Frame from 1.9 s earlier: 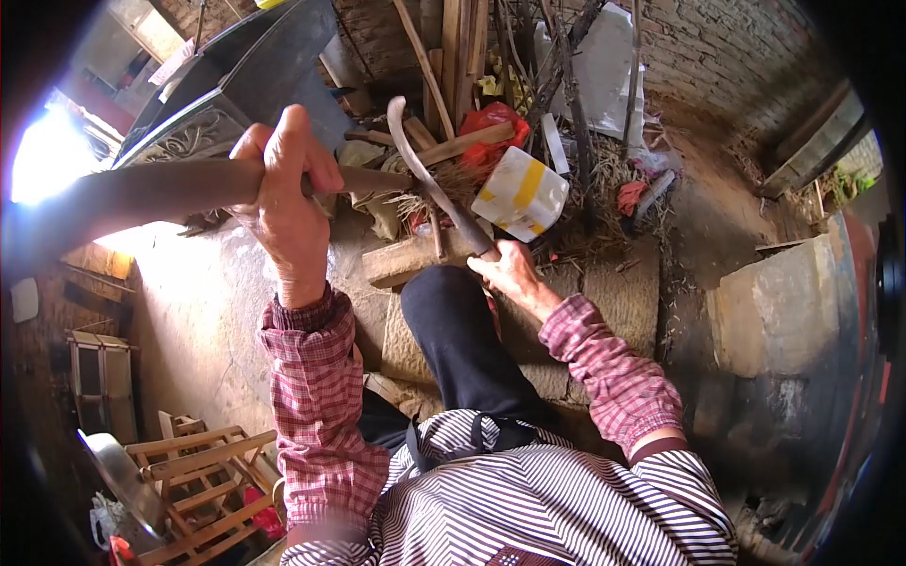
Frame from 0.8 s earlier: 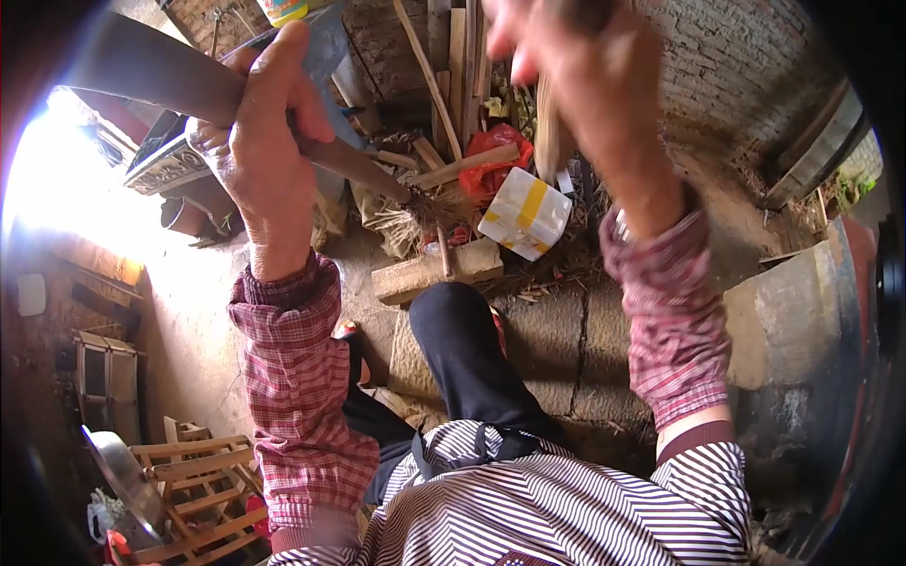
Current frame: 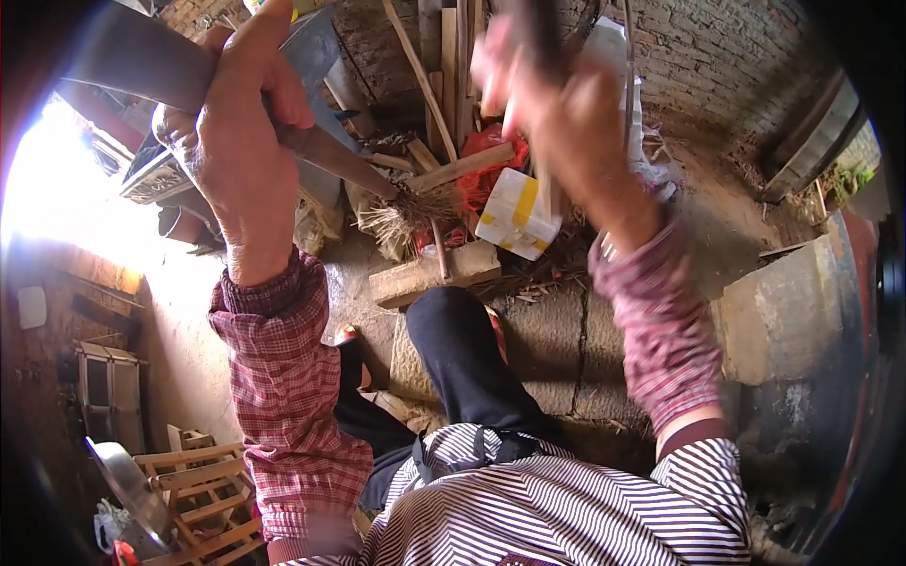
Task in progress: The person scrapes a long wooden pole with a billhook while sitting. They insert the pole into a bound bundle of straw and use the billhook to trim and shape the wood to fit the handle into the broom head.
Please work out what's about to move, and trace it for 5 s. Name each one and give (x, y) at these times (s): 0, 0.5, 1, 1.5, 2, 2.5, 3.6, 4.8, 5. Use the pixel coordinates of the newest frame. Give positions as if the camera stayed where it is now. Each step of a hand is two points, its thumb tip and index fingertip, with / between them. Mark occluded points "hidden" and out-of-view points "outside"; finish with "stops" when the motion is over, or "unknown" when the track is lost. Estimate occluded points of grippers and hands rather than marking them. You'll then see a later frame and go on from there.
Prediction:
twig broom with long wooden handle: (328, 153) (289, 139) (310, 280) (321, 376) (338, 395) (337, 396) (331, 382) (400, 198) (411, 205)
billhook with curved blade: (542, 35) (541, 277) (546, 307) (553, 310) hidden hidden hidden (496, 246) (552, 138)
left hand: (256, 32)/(285, 14) outside (84, 347)/(116, 376) (182, 479)/(205, 481) (201, 479)/(221, 482) (218, 458)/(235, 466) (209, 453)/(234, 460) (331, 4)/outside outside/(413, 96)
right hand: (494, 63)/(484, 65) (540, 313)/(553, 314) (547, 349)/(553, 356) (565, 381)/(571, 377) (558, 382)/(554, 389) (552, 380)/(547, 388) (560, 386)/(556, 395) (513, 296)/(523, 281) (531, 216)/(539, 197)

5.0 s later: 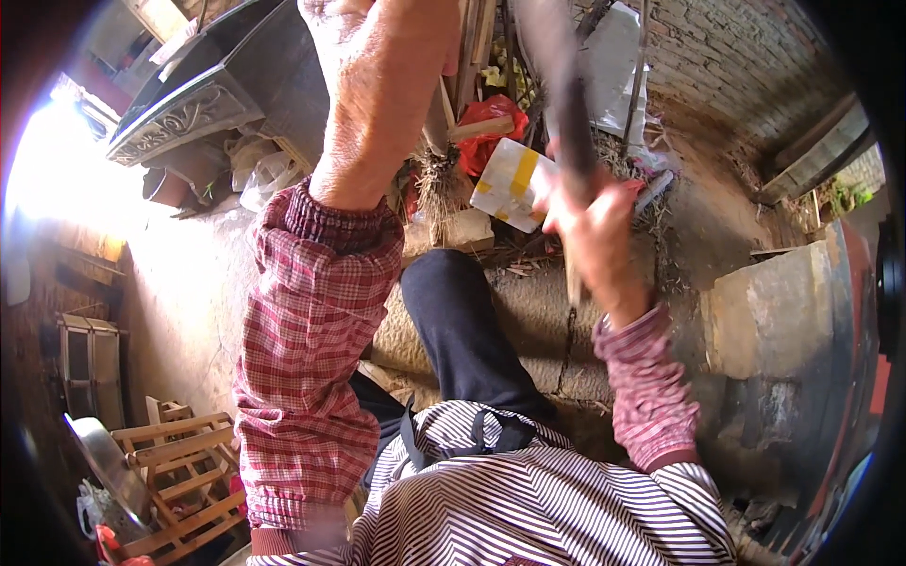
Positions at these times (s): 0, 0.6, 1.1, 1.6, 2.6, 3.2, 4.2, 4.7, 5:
twig broom with long wooden handle: (436, 127) (497, 75) (452, 71) (496, 57) (386, 160) (342, 119) (445, 86) (470, 104) (454, 95)
billhook with curved blade: (566, 99) (499, 192) (511, 155) (591, 92) (470, 229) (487, 196) (516, 123) (536, 113) (672, 98)
left hand: outside/(455, 11) outside outside outside (280, 94)/(279, 67) (105, 83)/(171, 92) outside outside/(460, 3) outside
right hand: (540, 176)/(548, 157) (508, 260)/(516, 260) (527, 193)/(529, 185) (560, 148)/(560, 136) (489, 287)/(501, 281) (506, 276)/(517, 266) (542, 230)/(545, 217) (539, 219)/(551, 209) (567, 181)/(572, 152)

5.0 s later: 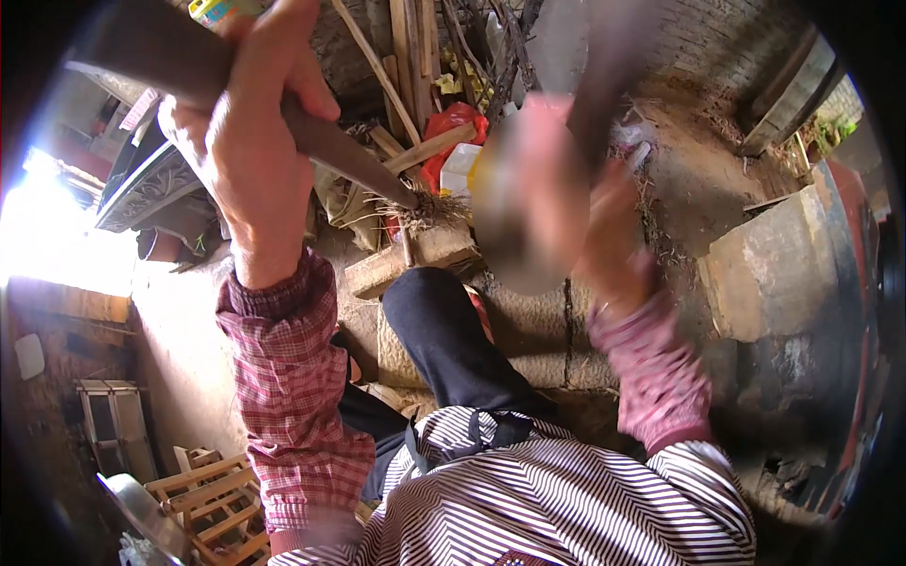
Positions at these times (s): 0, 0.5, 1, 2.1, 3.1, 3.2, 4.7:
twig broom with long wooden handle: (347, 157) (354, 141) (383, 106) (311, 337) (348, 386) (348, 385) (357, 317)
billhook with curved blade: (606, 78) (466, 197) (483, 210) (584, 308) (570, 325) (573, 326) (554, 330)
left hand: (253, 26)/(268, 74) (175, 27)/outside outside (166, 423)/(191, 427) (228, 454)/(244, 449) (231, 453)/(248, 448) (354, 300)/(366, 328)
right hand: (511, 190)/(511, 159) (502, 276)/(514, 266) (533, 260)/(540, 253) (574, 353)/(577, 365) (574, 346)/(575, 359) (576, 347)/(577, 361) (575, 279)/(575, 274)

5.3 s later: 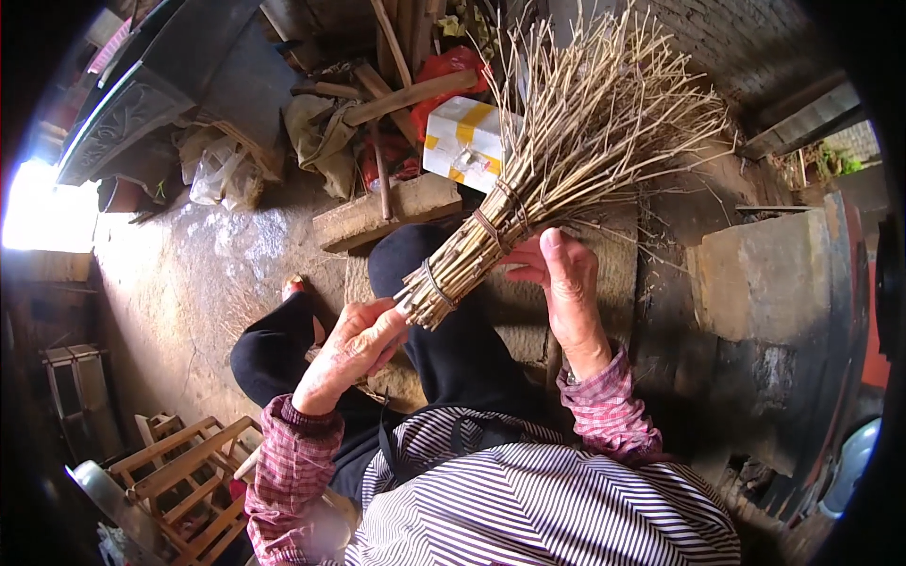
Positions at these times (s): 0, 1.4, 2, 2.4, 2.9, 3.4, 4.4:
twig broom with long wooden handle: (402, 314) (429, 349) (419, 372) (409, 339) (352, 221) (393, 215) (379, 270)
left hand: (401, 308)/(406, 341) (459, 359)/(450, 341) (444, 375)/(440, 350) (399, 385)/(390, 385) (314, 268)/(288, 259) (375, 235)/(351, 253) (350, 285)/(334, 302)
right hand: (548, 231)/(516, 237) (565, 236)/(547, 243) (564, 261)/(548, 274) (569, 222)/(560, 242) (542, 287)/(534, 279) (546, 335)/(545, 346) (578, 366)/(583, 370)

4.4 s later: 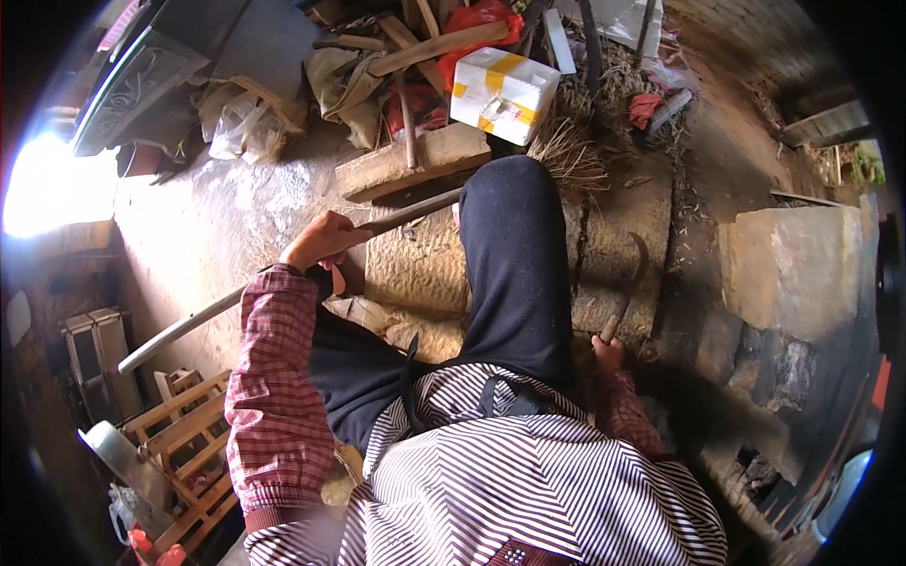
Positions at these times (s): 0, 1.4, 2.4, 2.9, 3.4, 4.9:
twig broom with long wooden handle: (396, 219) (387, 233) (430, 285) (455, 276) (467, 293) (397, 261)
left hand: (366, 234)/(348, 251) (371, 249)/(344, 255) (393, 332)/(382, 339) (453, 316)/(438, 324) (469, 337)/(456, 332) (341, 302)/(335, 287)
right hand: (597, 334)/(602, 338) (590, 196)/(571, 195) (668, 249)/(653, 242) (550, 205)/(553, 223) (469, 248)/(459, 256) (400, 251)/(388, 269)

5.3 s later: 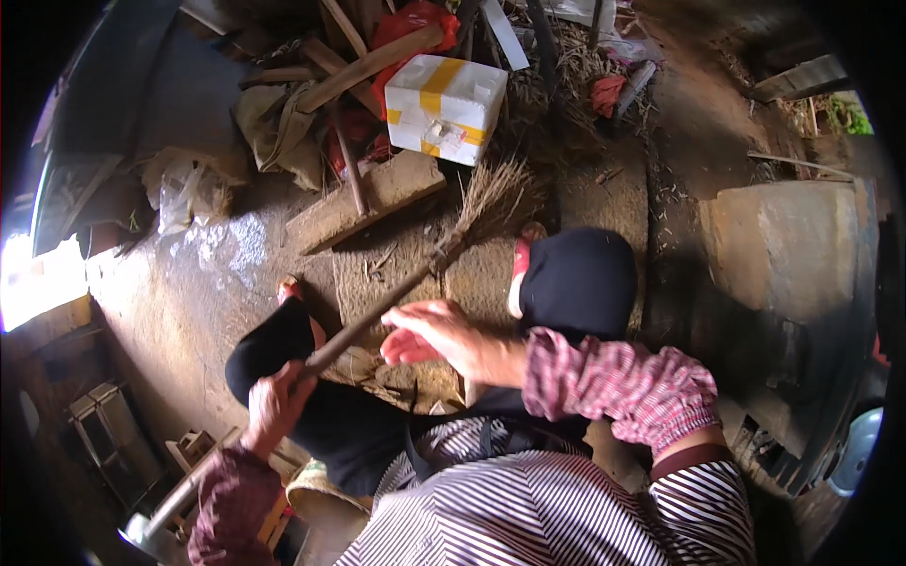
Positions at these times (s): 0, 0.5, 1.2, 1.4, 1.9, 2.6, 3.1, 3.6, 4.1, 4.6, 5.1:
twig broom with long wooden handle: (365, 323) (376, 314) (378, 296) (402, 307) (586, 244) (593, 252) (557, 262) (559, 270) (549, 280) (561, 274) (542, 285)
white foam box with yellow tape: (444, 109) (444, 109) (444, 109) (444, 109) (444, 109) (444, 109) (487, 152) (494, 149) (358, 106) (299, 62) (296, 45)
left hand: (312, 380)/(305, 372) (290, 373)/(286, 346) (278, 379)/(274, 366) (272, 423)/(269, 404) (515, 373)/(501, 393) (465, 143)/(438, 127) (481, 164)/(456, 130) (467, 152)/(447, 123) (282, 122)/(282, 118) (241, 101)/(242, 91) (302, 150)/(312, 149)
right hand: (392, 311)/(384, 327) (398, 197)/(378, 213) (387, 326)/(377, 344) (348, 356)/(339, 368) (549, 231)/(534, 250) (566, 251)/(543, 275) (531, 260)/(509, 284) (524, 268)/(503, 287) (516, 275)/(499, 292) (526, 275)/(513, 296) (512, 271)/(502, 292)

